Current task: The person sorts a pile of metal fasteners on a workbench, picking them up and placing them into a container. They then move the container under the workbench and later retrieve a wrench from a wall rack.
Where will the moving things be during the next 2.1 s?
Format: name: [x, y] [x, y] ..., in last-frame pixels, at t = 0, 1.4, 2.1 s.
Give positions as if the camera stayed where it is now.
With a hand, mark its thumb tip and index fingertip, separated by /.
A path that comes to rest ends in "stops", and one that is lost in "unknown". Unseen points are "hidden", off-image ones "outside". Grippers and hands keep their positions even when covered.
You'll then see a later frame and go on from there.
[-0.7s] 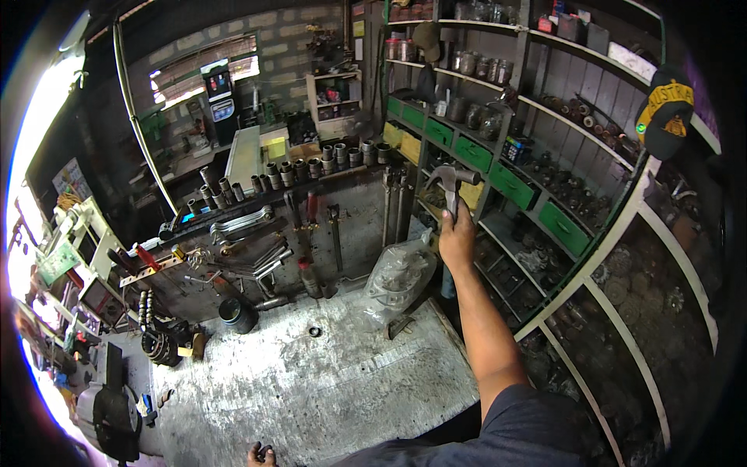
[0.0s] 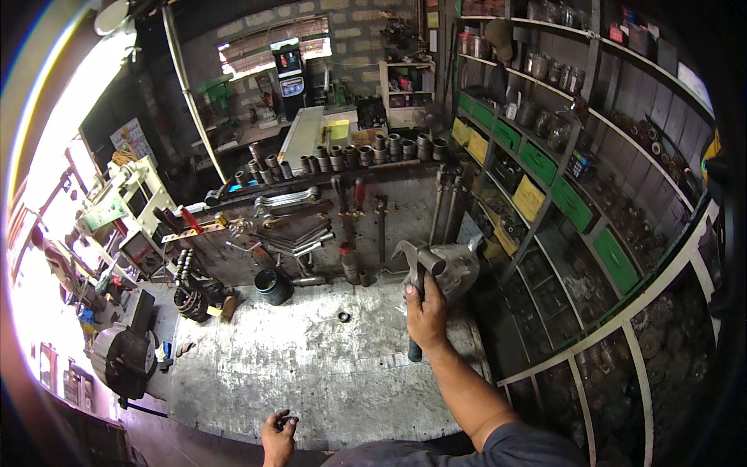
claw hammer with dark green grip: [419, 286] [381, 227] [378, 239]
left hand: [292, 423]/[288, 415] [268, 461]/[262, 456] [268, 459]/[263, 454]
right hand: [409, 288]/[415, 270] [374, 230]/[386, 216] [365, 241]/[376, 235]

